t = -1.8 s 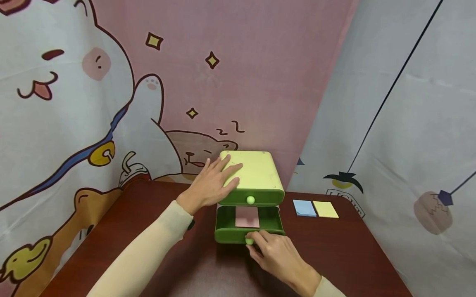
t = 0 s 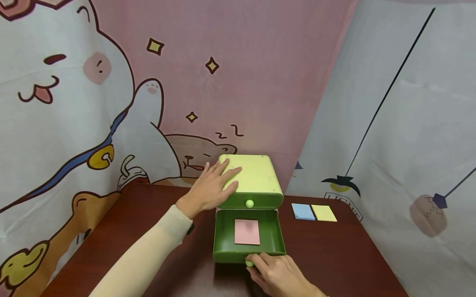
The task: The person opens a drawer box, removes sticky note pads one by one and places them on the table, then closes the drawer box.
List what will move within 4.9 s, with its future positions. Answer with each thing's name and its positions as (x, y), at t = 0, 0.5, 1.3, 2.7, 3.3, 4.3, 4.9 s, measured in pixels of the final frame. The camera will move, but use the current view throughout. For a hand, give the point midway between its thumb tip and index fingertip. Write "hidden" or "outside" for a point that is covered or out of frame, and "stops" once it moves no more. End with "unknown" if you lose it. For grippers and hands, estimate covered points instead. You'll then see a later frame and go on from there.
right hand: (252, 266) (252, 268) (254, 277) (255, 276) (255, 263) (252, 240) (246, 244)

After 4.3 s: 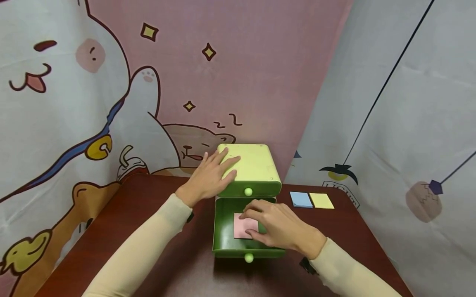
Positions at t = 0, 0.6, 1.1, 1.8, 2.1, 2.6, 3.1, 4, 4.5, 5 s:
pink sticky note pad: (245, 226) (245, 228) (244, 229) (244, 230) (244, 230) (244, 230) (243, 228) (251, 221) (262, 219) (274, 216)
right hand: (251, 228) (245, 232) (244, 234) (246, 236) (245, 237) (244, 237) (244, 235) (252, 230) (263, 229) (274, 223)

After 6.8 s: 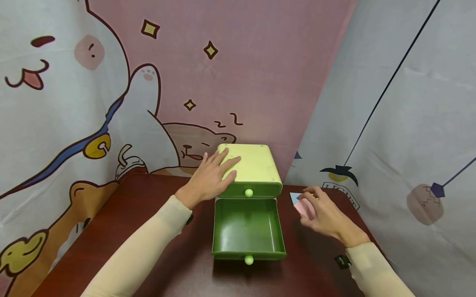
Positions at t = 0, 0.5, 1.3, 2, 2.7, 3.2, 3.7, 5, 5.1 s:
pink sticky note pad: (305, 209) (305, 210) (306, 218) (306, 218) (305, 218) (311, 221) stops
right hand: (306, 209) (307, 210) (308, 218) (308, 218) (309, 218) (307, 214) (300, 213) (264, 248) (260, 253)

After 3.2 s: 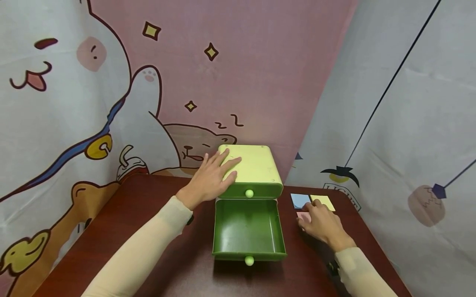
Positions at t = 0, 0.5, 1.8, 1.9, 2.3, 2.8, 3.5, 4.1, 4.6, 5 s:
green drawer with round knob: (248, 233) (248, 233) (248, 233) (248, 233) (249, 234) (249, 234) (249, 231) (249, 228) (249, 224) (248, 221)
right hand: (308, 215) (301, 214) (264, 248) (260, 254) (252, 269) (252, 263) (253, 257) (254, 248) (253, 238) (252, 233)

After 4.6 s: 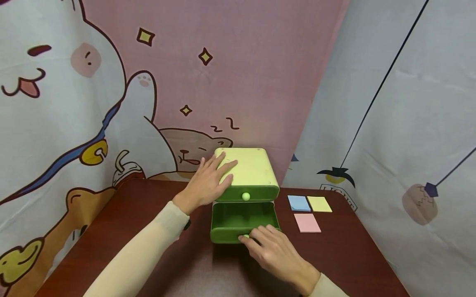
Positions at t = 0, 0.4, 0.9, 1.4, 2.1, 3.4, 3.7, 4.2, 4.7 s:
green drawer with round knob: (245, 226) (245, 223) (245, 220) (244, 214) (244, 210) stops
right hand: (249, 241) (248, 235) (248, 231) (248, 224) (248, 217) (245, 222) (246, 226) stops

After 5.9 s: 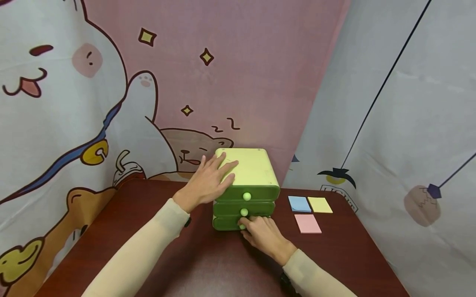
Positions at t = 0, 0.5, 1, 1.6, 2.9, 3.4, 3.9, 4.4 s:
green drawer with round knob: (242, 224) (241, 225) (242, 227) (242, 228) (242, 234) (242, 237) stops
right hand: (247, 230) (247, 232) (247, 233) (247, 235) (246, 248) (248, 253) (249, 257) (249, 261)

